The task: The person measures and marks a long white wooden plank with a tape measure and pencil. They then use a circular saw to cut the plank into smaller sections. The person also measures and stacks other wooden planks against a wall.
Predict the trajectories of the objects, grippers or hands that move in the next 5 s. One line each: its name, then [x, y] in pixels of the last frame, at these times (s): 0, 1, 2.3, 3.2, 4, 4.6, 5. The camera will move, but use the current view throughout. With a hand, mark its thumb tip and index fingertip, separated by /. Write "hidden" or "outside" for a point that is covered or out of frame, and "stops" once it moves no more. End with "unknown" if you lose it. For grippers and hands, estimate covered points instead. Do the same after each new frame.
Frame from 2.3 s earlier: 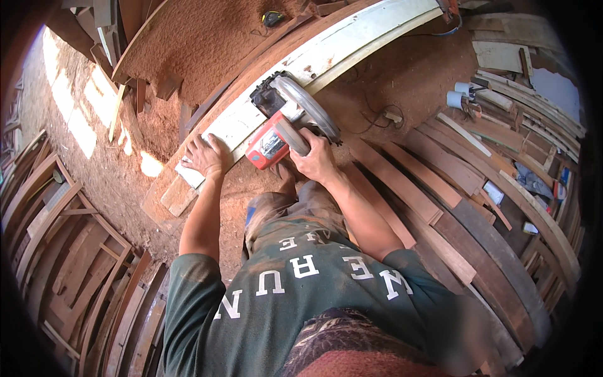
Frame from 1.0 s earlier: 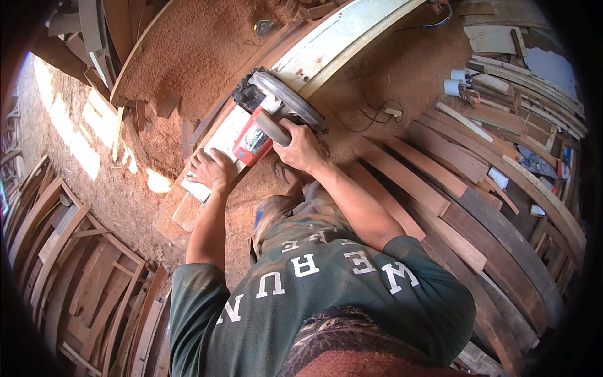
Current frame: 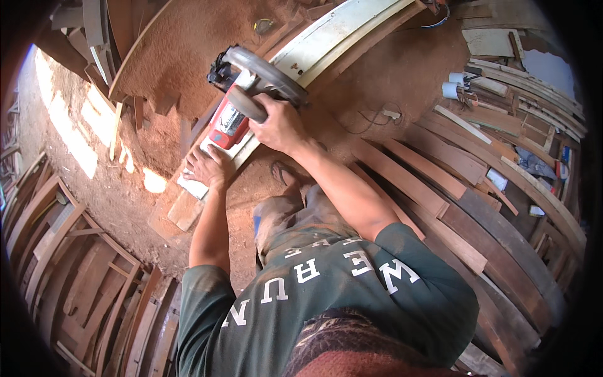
red circular saw: [247, 94] [419, 100] [354, 109] hidden hidden hidden hidden
short white plank piece: [215, 156] [232, 133] [232, 133] [227, 140] [234, 142] [232, 142] [222, 109]
long white plank: [334, 36] [371, 12] [361, 12] [333, 34] stops
left hand: [210, 146]/[197, 148] [323, 46]/[299, 31] [326, 47]/[305, 30] [209, 187]/[193, 198] [195, 195]/[200, 192] [196, 188]/[202, 197] [194, 170]/[207, 178]
right hand: [251, 115]/[254, 103] [414, 107]/[415, 101] [353, 94]/[352, 96] [328, 100]/[326, 91] [282, 100]/[283, 86] [267, 93]/[266, 84] [235, 58]/[237, 43]

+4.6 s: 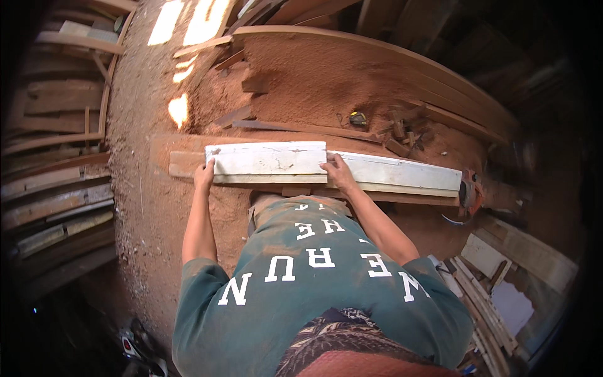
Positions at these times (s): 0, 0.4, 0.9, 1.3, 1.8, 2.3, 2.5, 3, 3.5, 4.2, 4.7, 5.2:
short white plank piece: [267, 162] [286, 139] [416, 50] outside [386, 3] [385, 6] outside [358, 10] hidden hidden hidden hidden
long white plank: [400, 176] [400, 176] [400, 176] [400, 176] [400, 176] [400, 176] [400, 176] [400, 176] [400, 176] [382, 176] [340, 174] [344, 170]
small square wood block: hidden [297, 173] [297, 173] [297, 173] [297, 173] [297, 173] [297, 173] [297, 173] [297, 173] [268, 179] [260, 184] [415, 176]
left hand: [213, 158]/[208, 165] [227, 148]/[225, 161] [293, 130]/[283, 123] [265, 162]/[254, 157] [247, 180]/[238, 176] [245, 233]/[238, 236] [254, 238]/[247, 241] [255, 222]/[248, 225] [263, 194]/[249, 188] [283, 187]/[259, 165] [254, 179]/[248, 168] [303, 195]/[293, 176]
right hand: [320, 166]/[326, 158] [333, 131]/[343, 120] [448, 49]/[458, 47] outside [397, 1]/[412, 11] outside/[406, 3] outside outside [364, 126]/[370, 116] [348, 190]/[342, 153] [261, 198]/[262, 181] [419, 183]/[418, 181]

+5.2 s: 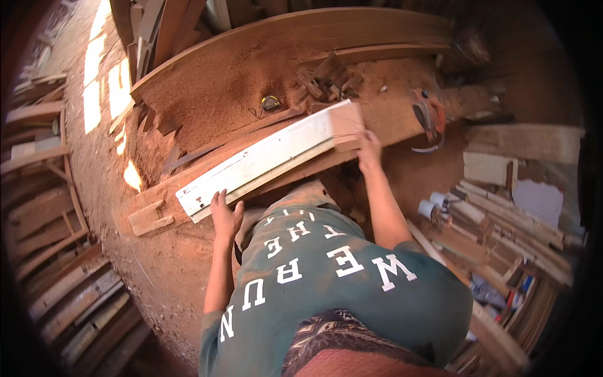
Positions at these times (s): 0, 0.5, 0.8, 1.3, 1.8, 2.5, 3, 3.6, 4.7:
long white plank: [264, 160] [274, 157] [270, 126] [210, 27] [207, 56] stops
small square wood block: [347, 126] [384, 128] [382, 129] [383, 132] [384, 134] hidden hidden hidden hidden
yellow and black tape measure: [270, 103] [270, 103] [270, 103] [270, 103] [270, 103] [265, 104] [270, 102] [193, 284] [104, 325]
left hand: [240, 203]/[224, 190] [292, 168]/[289, 132] [284, 143]/[279, 102] [232, 30]/[192, 3] [219, 134]/[192, 131] [291, 267]/[289, 268] [284, 288]/[284, 291] [208, 289]/[211, 277] [102, 324]/[102, 315]
right hand: [355, 131]/[355, 130] [390, 133]/[389, 134] [389, 135]/[387, 137] [389, 137]/[388, 138] [389, 141]/[391, 142] [268, 108]/[265, 100] [270, 104]/[275, 90] [198, 273]/[187, 278] [100, 324]/[97, 323]

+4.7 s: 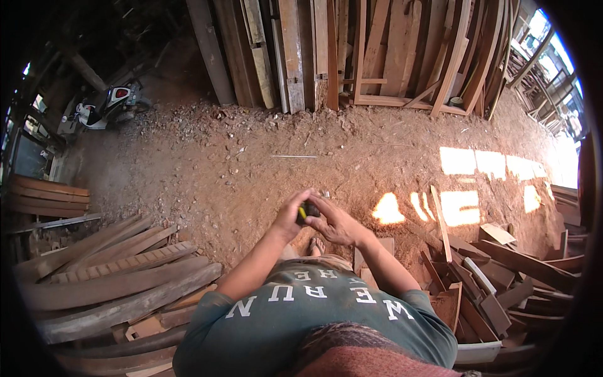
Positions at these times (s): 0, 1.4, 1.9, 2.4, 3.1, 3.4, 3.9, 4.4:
yellow and black tape measure: [306, 212] hidden hidden [213, 1] [289, 23] [311, 35] [332, 35] [309, 13]
paint-flecked orange-brown plank: [291, 52] [291, 52] [291, 52] [291, 52] [291, 52] outside outside outside

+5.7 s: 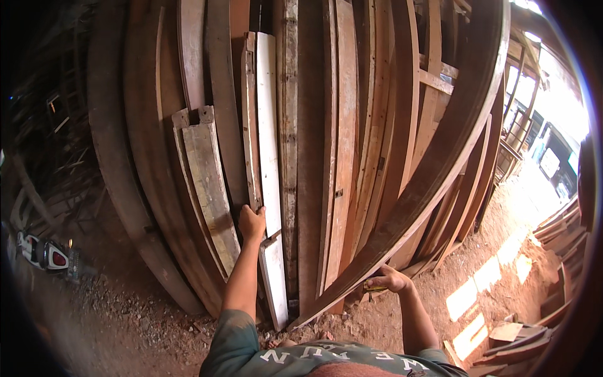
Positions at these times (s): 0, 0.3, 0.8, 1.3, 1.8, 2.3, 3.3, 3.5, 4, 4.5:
yellow and black tape measure: [375, 287] [375, 290] [370, 286] [370, 271] [365, 268] [355, 269] [355, 275] [357, 272] [342, 243] hidden
paint-flecked orange-brown plank: [443, 160] [449, 177] [427, 217] [398, 216] [388, 203] [380, 165] [380, 162] [375, 181] [336, 204] [302, 231]
white notched plank: [265, 179] [261, 182] [239, 215] [228, 234] [231, 227] [203, 190] [223, 189] [229, 207] [218, 229] [198, 240]
left hand: [264, 207]/[250, 209] [259, 207]/[247, 207] [242, 235]/[229, 236] [221, 238]/[213, 240] [225, 234]/[217, 236] [219, 231]/[203, 228] [226, 224]/[210, 221] [228, 228]/[211, 225] [217, 239]/[206, 236] [211, 265]/[203, 263]
right hand: [368, 284]/[359, 267] [370, 287]/[361, 275] [366, 283]/[358, 268] [367, 268]/[358, 259] [361, 264]/[353, 252] [352, 267]/[347, 244] [348, 271]/[343, 244] [350, 268]/[346, 243] [336, 234]/[334, 224] [298, 264]/[301, 239]

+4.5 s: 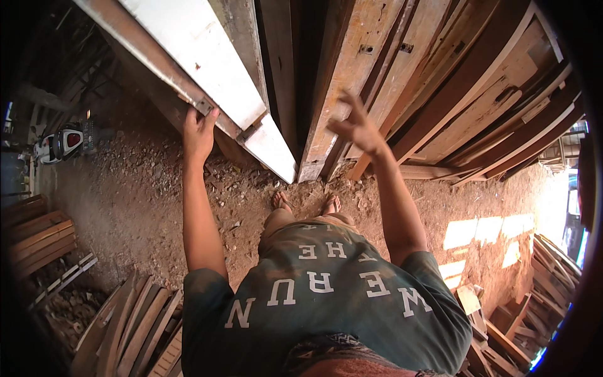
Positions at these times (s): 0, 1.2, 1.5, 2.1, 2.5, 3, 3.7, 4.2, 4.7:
yellow and black tape measure: hidden [274, 224] [276, 227] [291, 214] [299, 207] [309, 198] [221, 106] [168, 112] [299, 88]
white notched plank: [207, 75] [216, 268] [223, 279] [184, 230] [173, 171] [144, 168] [130, 160] [129, 169] [141, 176]
left hand: [216, 108]/[209, 104] [155, 307]/[155, 296] [170, 321]/[174, 317] [124, 226]/[125, 229] [85, 146]/[111, 150] [99, 125]/[131, 146] [107, 106]/[158, 88] [116, 113]/[156, 106] [110, 136]/[133, 131]
right hand: [333, 122]/[346, 91] [280, 234]/[255, 218] [280, 236]/[258, 222] [255, 198]/[252, 177] [247, 179]/[252, 161] [301, 191]/[300, 189] [214, 124]/[218, 94] [168, 134]/[166, 89] [298, 93]/[294, 90]

